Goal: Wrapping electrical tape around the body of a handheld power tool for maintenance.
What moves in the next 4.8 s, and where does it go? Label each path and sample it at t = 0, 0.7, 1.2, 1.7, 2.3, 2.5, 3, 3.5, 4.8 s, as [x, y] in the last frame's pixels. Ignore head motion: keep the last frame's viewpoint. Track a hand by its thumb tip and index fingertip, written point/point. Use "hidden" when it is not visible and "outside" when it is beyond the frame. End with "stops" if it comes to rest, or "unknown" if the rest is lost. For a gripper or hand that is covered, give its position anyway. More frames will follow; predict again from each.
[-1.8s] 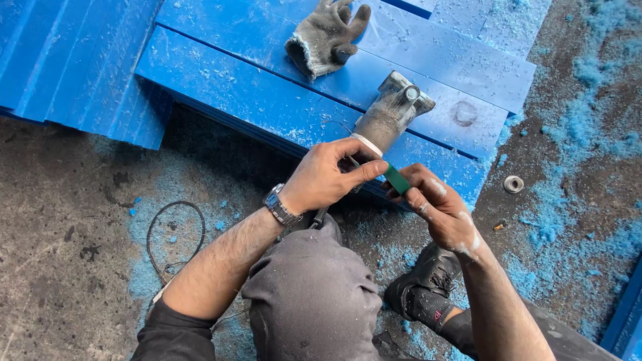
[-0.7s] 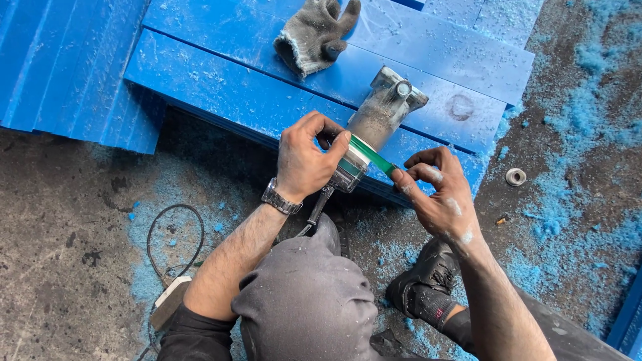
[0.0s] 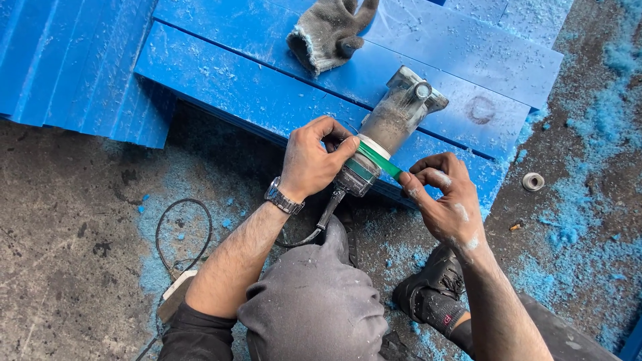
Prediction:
handheld trim router: [385, 130] [384, 131] [383, 132] [388, 133] [390, 130] [390, 133] [388, 127] [377, 141] [376, 161]
green electrical tape roll: [401, 178] [405, 175] [405, 174] [406, 173] [405, 172] [406, 172] [402, 168] [388, 173] [398, 200]
left hand: [357, 139]/[346, 143] [359, 136]/[350, 140] [360, 137]/[350, 141] [366, 141]/[346, 139] [381, 195]/[365, 138] [380, 192]/[365, 136] [375, 183]/[358, 128] [370, 196]/[346, 150] [327, 225]/[355, 167]
right hand: [401, 184]/[409, 186] [404, 181]/[410, 184] [405, 180]/[410, 183] [404, 178]/[409, 181] [403, 174]/[408, 179] [404, 174]/[409, 180] [403, 173]/[403, 175] [389, 181]/[400, 180] [406, 208]/[401, 196]

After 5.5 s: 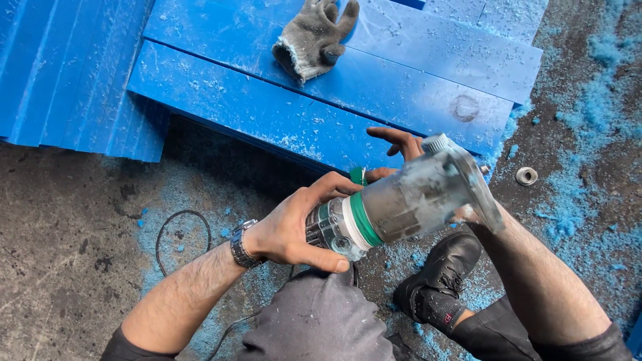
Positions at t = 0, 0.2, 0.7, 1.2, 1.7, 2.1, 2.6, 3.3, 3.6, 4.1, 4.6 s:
handheld trim router: [396, 208] [406, 233] [402, 241] [395, 215] [381, 170] [366, 154] [376, 148] [364, 134] [353, 132] [350, 149] [368, 160]
green electrical tape roll: [358, 176] [358, 181] [365, 181] [363, 175] [388, 211] [390, 218] [393, 204] [394, 208] [382, 225] [368, 236] [403, 213]
left hand: [343, 266]/[361, 189] [349, 281]/[374, 207] [350, 278]/[377, 214] [353, 247]/[351, 189] [345, 217]/[336, 161] [341, 206]/[315, 160] [351, 217]/[327, 159] [337, 210]/[331, 167] [313, 214]/[334, 169] [297, 220]/[347, 183] [309, 236]/[354, 196]
right hand: [376, 192]/[367, 149] [382, 188]/[362, 178] [399, 170]/[363, 177] [369, 191]/[365, 196] [394, 222]/[396, 224] [394, 232]/[397, 222] [401, 218]/[396, 208] [395, 237]/[401, 217] [383, 261]/[392, 238] [370, 273]/[380, 246] [410, 242]/[419, 217]

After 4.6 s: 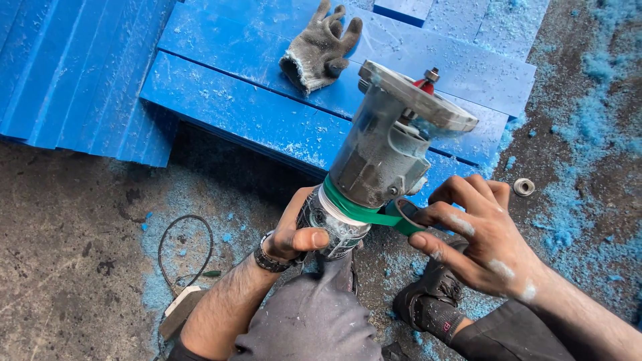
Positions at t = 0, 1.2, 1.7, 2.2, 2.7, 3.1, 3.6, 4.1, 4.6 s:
handheld trim router: [373, 165] [412, 245] [393, 190] [381, 172] [394, 192] [404, 221] [401, 224] [382, 173] [391, 189]
green electrical tape roll: [406, 218] [361, 180] [378, 208] [379, 236] [368, 199] [359, 168] [381, 191] [392, 262] hidden
left hand: [316, 239]/[359, 201] [353, 274]/[356, 221] [350, 241]/[344, 189] [345, 226]/[321, 174] [350, 243]/[335, 187] [345, 259]/[345, 198] [340, 244]/[352, 199] [339, 216]/[326, 167] [344, 232]/[330, 181]
right hand: [414, 245]/[422, 222] [396, 168]/[369, 147] [379, 240]/[380, 224] [394, 252]/[390, 239] [388, 196]/[375, 180] [381, 164]/[354, 158] [429, 183]/[377, 187] [409, 281]/[401, 267] [414, 212]/[401, 215]

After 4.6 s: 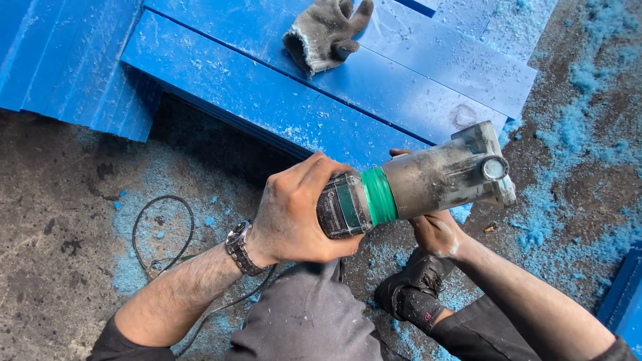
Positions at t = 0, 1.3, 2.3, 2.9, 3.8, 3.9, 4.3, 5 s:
handheld trim router: [411, 187] [401, 201] [390, 156] [407, 195] [424, 230] [422, 229] [410, 187] [423, 186]
green electrical tape roll: hidden [413, 226] [411, 216] [412, 199] [413, 168] [417, 175] [415, 237] [401, 222]
left hand: [357, 227]/[347, 173] [342, 217]/[355, 190] [358, 230]/[354, 186] [354, 261]/[368, 203] [349, 243]/[372, 200] [348, 237]/[371, 200] [350, 220]/[361, 176] [374, 226]/[359, 173]
right hand: [412, 210]/[398, 211] [421, 258]/[415, 243] [414, 239]/[419, 222] [429, 208]/[423, 199] [490, 164]/[415, 150] [492, 176]/[425, 149] [433, 277]/[418, 253] [421, 228]/[408, 211]

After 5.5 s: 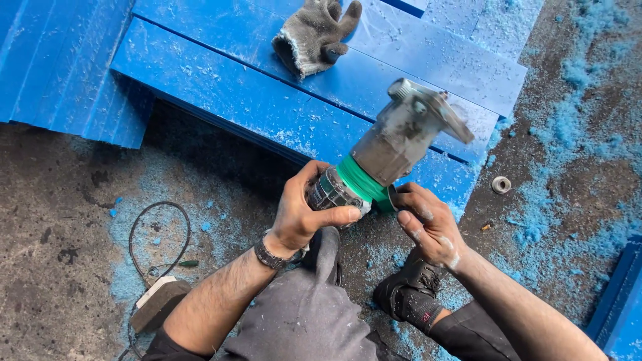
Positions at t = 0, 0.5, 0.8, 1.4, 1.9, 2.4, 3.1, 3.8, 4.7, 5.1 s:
handheld trim router: [383, 153] [371, 173] [371, 178] [366, 184] [369, 187] [389, 197] [437, 247] [409, 215] [399, 172] [386, 155]
green electrical tape roll: [387, 199] [391, 229] [380, 240] [372, 253] [410, 238] [412, 233] [395, 192] [394, 174] [385, 214] [375, 177]
left hand: [353, 214]/[342, 177] [325, 222]/[363, 204] [321, 242]/[358, 213] [315, 244]/[351, 213] [322, 256]/[370, 221] [333, 261]/[384, 236] [371, 292]/[384, 217] [356, 212]/[365, 195] [359, 207]/[343, 157] [356, 203]/[335, 161]
right hand: [401, 219]/[392, 205] [393, 257]/[398, 236] [380, 274]/[393, 249] [372, 285]/[384, 259] [414, 263]/[424, 230] [416, 251]/[404, 213] [416, 201]/[394, 183] [432, 197]/[393, 176] [388, 228]/[387, 220] [380, 190]/[380, 190]

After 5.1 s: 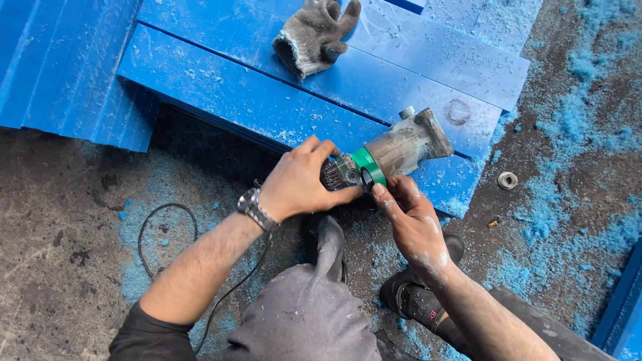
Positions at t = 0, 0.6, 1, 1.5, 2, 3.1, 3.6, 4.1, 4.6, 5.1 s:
handheld trim router: [384, 156] [383, 165] [381, 162] [377, 160] [371, 138] [363, 150] [354, 132] [350, 142] stops
green electrical tape roll: [373, 178] [378, 190] [379, 199] [368, 183] [368, 193] [358, 179] [349, 179] [355, 183] stops
left hand: [355, 205]/[334, 164] [359, 203]/[327, 171] [359, 196]/[340, 182] [357, 209]/[326, 156] [353, 181]/[318, 150] [345, 203]/[319, 150] [336, 182]/[301, 153] [329, 192]/[318, 173] [337, 190]/[308, 148] [337, 186]/[306, 151]
right hand: [378, 192]/[379, 192] [387, 197]/[388, 197] [383, 208]/[384, 211] [372, 185]/[377, 194] [367, 204]/[377, 201] [360, 180]/[364, 188] [353, 188]/[360, 187] [354, 189]/[363, 190] [358, 181]/[367, 189] [358, 190]/[366, 185]

